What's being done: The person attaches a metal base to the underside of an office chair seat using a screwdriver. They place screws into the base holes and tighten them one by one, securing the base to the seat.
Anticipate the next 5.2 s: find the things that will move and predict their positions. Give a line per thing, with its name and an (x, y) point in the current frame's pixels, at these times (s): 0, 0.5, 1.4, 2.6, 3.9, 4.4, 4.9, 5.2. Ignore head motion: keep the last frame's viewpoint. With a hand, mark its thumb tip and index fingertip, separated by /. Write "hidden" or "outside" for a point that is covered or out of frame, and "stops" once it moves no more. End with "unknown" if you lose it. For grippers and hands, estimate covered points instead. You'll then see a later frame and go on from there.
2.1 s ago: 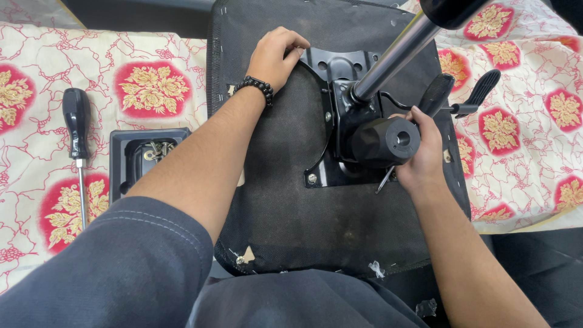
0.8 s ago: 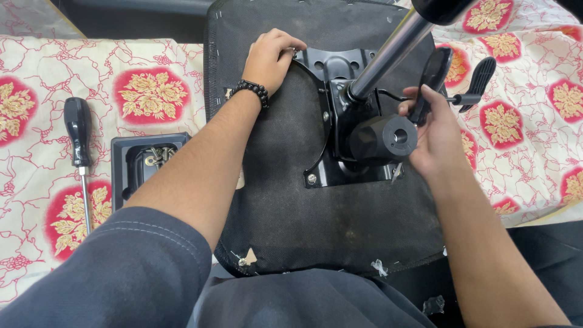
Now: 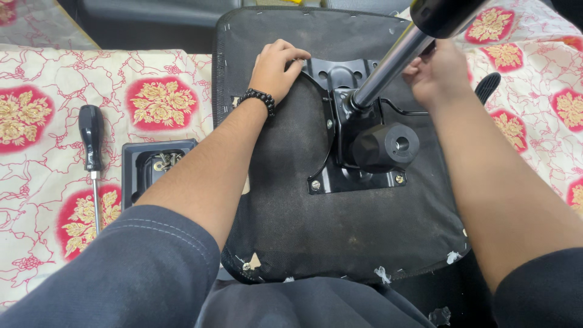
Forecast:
black-handled Phillips screwdriver: (428, 49) (367, 36) (356, 9) (322, 2) outside (327, 1) (322, 1) outside
left hand: (301, 60)/(307, 58) (299, 62)/(304, 51) (298, 61)/(300, 54) (309, 47)/(306, 47) (311, 43)/(311, 39) (312, 44)/(310, 41) stops
right hand: (434, 24)/(421, 34) (378, 23)/(375, 26) (353, 12)/outside (326, 16)/outside (332, 18)/outside (326, 26)/(311, 1) (326, 25)/(309, 5) (330, 17)/(313, 2)

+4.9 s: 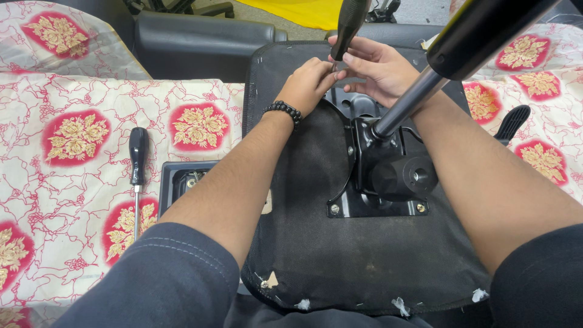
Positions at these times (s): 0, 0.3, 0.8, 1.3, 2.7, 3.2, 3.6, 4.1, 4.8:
black-handled Phillips screwdriver: (344, 36) (351, 34) (351, 36) (347, 37) (343, 38) (367, 40) (345, 34) stops
right hand: (347, 58)/(332, 41) (351, 52)/(335, 38) (349, 55)/(338, 33) (347, 54)/(333, 39) (349, 54)/(336, 39) (347, 54)/(333, 40) (353, 45)/(338, 29) stops

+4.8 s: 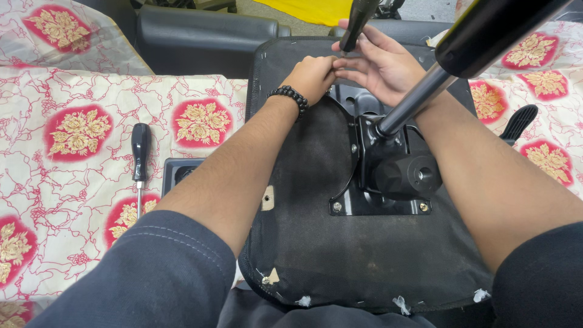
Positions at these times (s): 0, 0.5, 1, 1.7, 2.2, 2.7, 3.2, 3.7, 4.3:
right hand: (362, 38)/(344, 25) (353, 45)/(338, 31) (348, 54)/(336, 40) (352, 46)/(340, 33) (360, 44)/(344, 27) (360, 42)/(347, 22) (358, 45)/(348, 23) (354, 47)/(343, 30) (358, 45)/(348, 23)

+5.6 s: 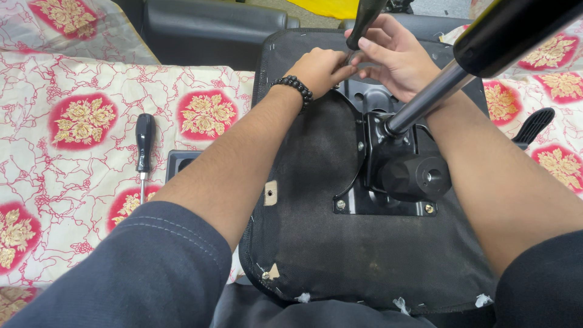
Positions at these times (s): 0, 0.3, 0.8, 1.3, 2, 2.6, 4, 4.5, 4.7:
black-handled Phillips screwdriver: (361, 27) (364, 27) (372, 26) (374, 29) (365, 28) (375, 28) (367, 28) (366, 30) (397, 21)
left hand: (352, 67)/(344, 69) (352, 63)/(348, 62) (355, 62)/(351, 60) (352, 65)/(350, 66) (359, 61)/(353, 67) (359, 64)/(350, 63) (351, 70)/(344, 75) (336, 79)/(343, 69) (343, 98)/(342, 80)
right hand: (366, 43)/(359, 25) (370, 38)/(355, 21) (371, 39)/(362, 19) (365, 41)/(359, 28) (365, 44)/(355, 21) (357, 46)/(359, 20) (356, 53)/(354, 27) (362, 43)/(362, 21) (389, 23)/(393, 3)

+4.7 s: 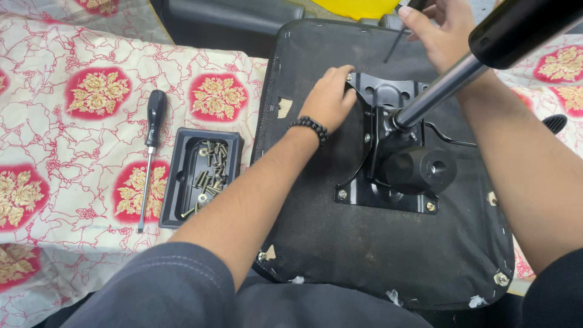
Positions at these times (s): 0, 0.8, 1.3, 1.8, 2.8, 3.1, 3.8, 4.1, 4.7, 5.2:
black-handled Phillips screwdriver: (410, 14) (488, 144) (458, 159) (459, 161) (450, 165) (452, 160) (451, 161) (453, 165) (464, 167) (461, 168)
left hand: (351, 89)/(352, 71) (376, 130)/(358, 118) (432, 104)/(413, 65) (436, 81)/(418, 78) (440, 84)/(415, 95) (386, 122)/(381, 105) (172, 198)/(168, 188) (174, 195)/(185, 189) (188, 201)/(195, 194) (188, 203)/(193, 197)
right hand: (402, 15)/outside (478, 141)/(477, 140) (445, 154)/(441, 153) (446, 162)/(444, 163) (445, 171)/(455, 175) (445, 168)/(453, 168) (434, 169)/(437, 171) (436, 172)/(442, 174) stops

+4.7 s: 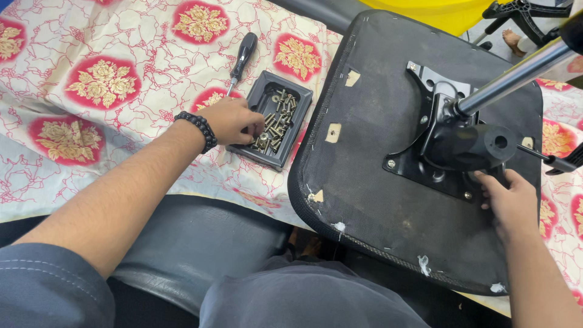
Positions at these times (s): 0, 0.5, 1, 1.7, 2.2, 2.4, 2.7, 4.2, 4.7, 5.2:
black-handled Phillips screwdriver: (497, 176) (495, 175) (492, 176) (491, 175) (490, 177) (486, 176) (495, 176) (500, 205) outside (518, 81)
metal screw: hidden hidden hidden (262, 134) (328, 135) (382, 161) (436, 199) (561, 156) hidden hidden
left hand: (249, 138)/(256, 134) (248, 140)/(253, 136) (251, 131)/(253, 129) (258, 136)/(257, 131) (323, 135)/(325, 135) (383, 158)/(382, 158) (437, 193)/(436, 194) (565, 155)/(553, 152) (499, 74)/(494, 74) (456, 87)/(455, 83)
right hand: (477, 175)/(481, 179) (473, 173)/(479, 178) (470, 172)/(474, 175) (470, 171)/(478, 175) (471, 173)/(471, 179) (469, 174)/(475, 181) (477, 172)/(482, 180) (489, 200)/(473, 185) outside/(563, 136) (528, 66)/(515, 70)

